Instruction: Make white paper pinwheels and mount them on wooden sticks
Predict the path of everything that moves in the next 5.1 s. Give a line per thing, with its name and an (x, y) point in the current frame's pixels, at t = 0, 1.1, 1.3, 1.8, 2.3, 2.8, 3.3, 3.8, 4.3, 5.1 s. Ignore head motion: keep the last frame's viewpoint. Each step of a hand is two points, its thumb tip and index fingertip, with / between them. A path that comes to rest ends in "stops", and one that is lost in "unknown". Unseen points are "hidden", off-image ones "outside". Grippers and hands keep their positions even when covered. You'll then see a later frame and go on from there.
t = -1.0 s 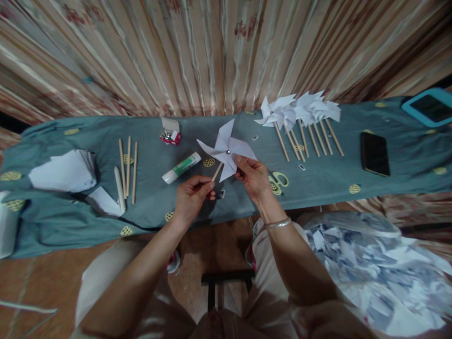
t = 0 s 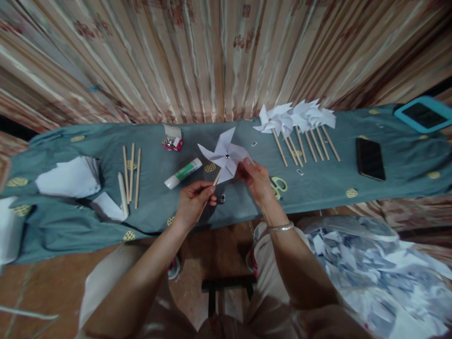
white paper pinwheel on wooden stick: (226, 159) (236, 167) (236, 167) (233, 164) (229, 162) (226, 157) (219, 155) (229, 163) (227, 159) (224, 157)
right hand: (244, 158)/(238, 168) (240, 162)/(240, 156) (239, 162)/(240, 158) (244, 158)/(245, 164) (238, 163)/(241, 166) (233, 165)/(233, 167) (256, 155)/(254, 169) (246, 157)/(247, 163) (243, 160)/(243, 167) (233, 164)/(235, 168)

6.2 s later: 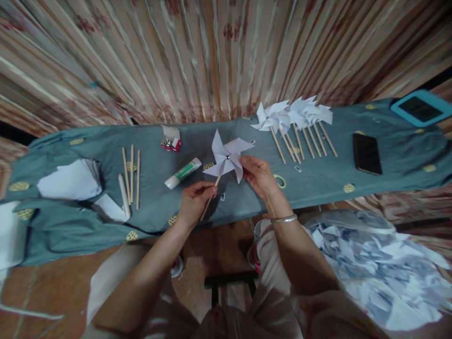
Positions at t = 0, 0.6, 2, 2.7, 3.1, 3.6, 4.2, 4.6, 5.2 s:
white paper pinwheel on wooden stick: (226, 160) (225, 158) (223, 158) (227, 159) (226, 158) (225, 157) (224, 157) (222, 157) (216, 154)
right hand: (241, 159)/(239, 162) (239, 161)/(237, 163) (227, 165)/(224, 172) (249, 155)/(248, 157) (241, 160)/(243, 164) (238, 162)/(240, 166) (234, 165)/(235, 168) (229, 166)/(233, 170) (236, 163)/(233, 176)

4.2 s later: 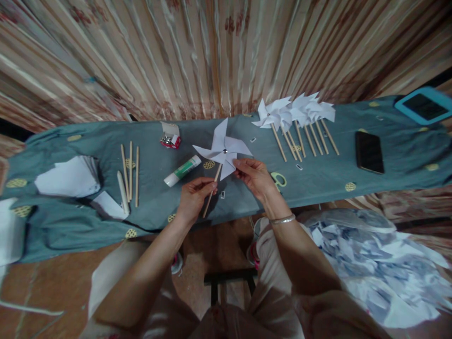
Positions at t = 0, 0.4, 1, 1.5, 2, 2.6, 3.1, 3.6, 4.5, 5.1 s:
white paper pinwheel on wooden stick: (224, 154) (222, 154) (216, 151) (227, 161) (225, 160) (224, 157) (224, 158) (223, 156) (203, 133) (167, 132)
left hand: (221, 183)/(215, 182) (220, 183)/(215, 182) (214, 180)/(208, 179) (219, 188)/(216, 188) (219, 187)/(215, 186) (219, 185)/(214, 184) (219, 185)/(214, 184) (219, 185)/(215, 184) (213, 174)/(209, 171) (202, 172)/(199, 170)
right hand: (234, 163)/(236, 166) (229, 163)/(233, 168) (236, 160)/(233, 174) (244, 155)/(245, 162) (240, 158)/(242, 164) (235, 162)/(237, 167) (232, 164)/(235, 169) (230, 165)/(229, 169) (213, 185)/(217, 191) (197, 200)/(200, 200)

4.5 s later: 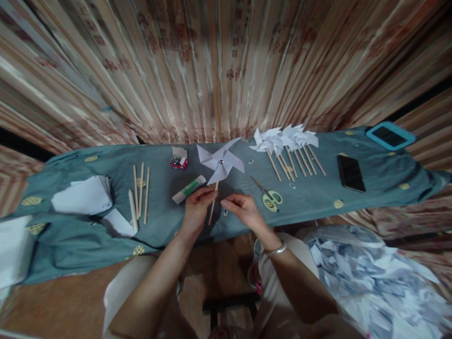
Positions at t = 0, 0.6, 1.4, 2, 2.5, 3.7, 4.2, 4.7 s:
white paper pinwheel on wooden stick: (220, 165) (209, 161) (252, 131) (259, 143) (260, 145) (256, 147) stops
left hand: (220, 192)/(216, 190) (211, 191)/(208, 189) (206, 196)/(204, 190) (206, 196)/(205, 190) (207, 196)/(206, 191) (163, 259)/(172, 251) unknown
right hand: (219, 203)/(222, 207) (205, 216)/(207, 217) (258, 178)/(258, 181) (270, 172)/(273, 173) (271, 173)/(276, 171) (217, 193)/(221, 182) stops

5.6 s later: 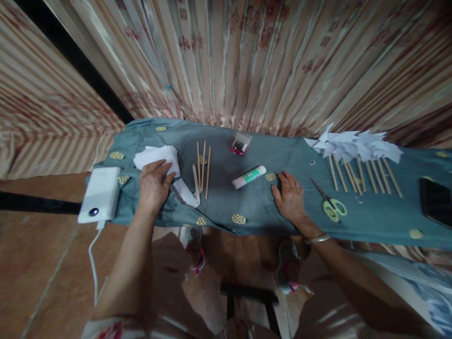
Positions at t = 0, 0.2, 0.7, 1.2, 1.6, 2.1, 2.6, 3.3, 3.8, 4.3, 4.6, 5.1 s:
square white paper sheet: (162, 160) (163, 160) (164, 159) (188, 160) (269, 211) (273, 213) (286, 208) (300, 214) (295, 204) (297, 198) (299, 198) (303, 190)
left hand: (173, 173)/(173, 165) (174, 171)/(175, 168) (173, 169)/(174, 169) (187, 161)/(190, 162) (262, 204)/(263, 211) (269, 205)/(269, 213) (279, 208)/(279, 216) (289, 199)/(285, 205) (285, 193)/(283, 199) (280, 194)/(277, 201) (278, 196)/(276, 203) (277, 188)/(273, 187)
right hand: (273, 186)/(277, 175) (273, 187)/(277, 175) (273, 187)/(277, 175) (273, 186)/(277, 175) (283, 182)/(278, 175) (270, 206)/(270, 207) (287, 201)/(290, 208) (304, 192)/(296, 197) (296, 184)/(293, 193) (299, 178)/(295, 186) (303, 177)/(299, 186) (311, 171)/(307, 176)

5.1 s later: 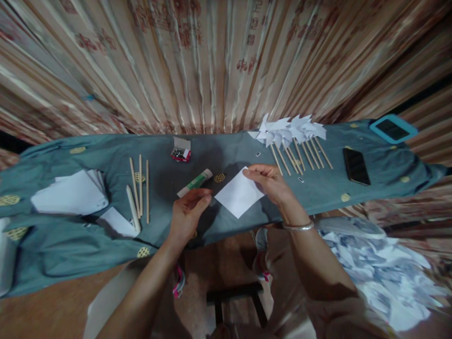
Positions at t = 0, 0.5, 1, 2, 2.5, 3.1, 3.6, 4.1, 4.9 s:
square white paper sheet: (239, 193) (235, 208) (233, 226) (227, 226) (229, 216) (234, 217) (242, 212) (248, 210) (237, 203)
left hand: (213, 197)/(213, 196) (219, 199)/(218, 208) (227, 207)/(224, 217) (221, 203)/(218, 211) (221, 200)/(219, 206) (223, 202)/(221, 207) (222, 202)/(220, 206) (222, 202)/(220, 206) (225, 200)/(217, 215)
right hand: (241, 172)/(243, 177) (228, 193)/(229, 190) (230, 206)/(229, 205) (243, 200)/(244, 200) (231, 199)/(232, 200) (231, 197)/(233, 200) (239, 191)/(242, 194) (246, 188)/(249, 191) (241, 185)/(242, 186)

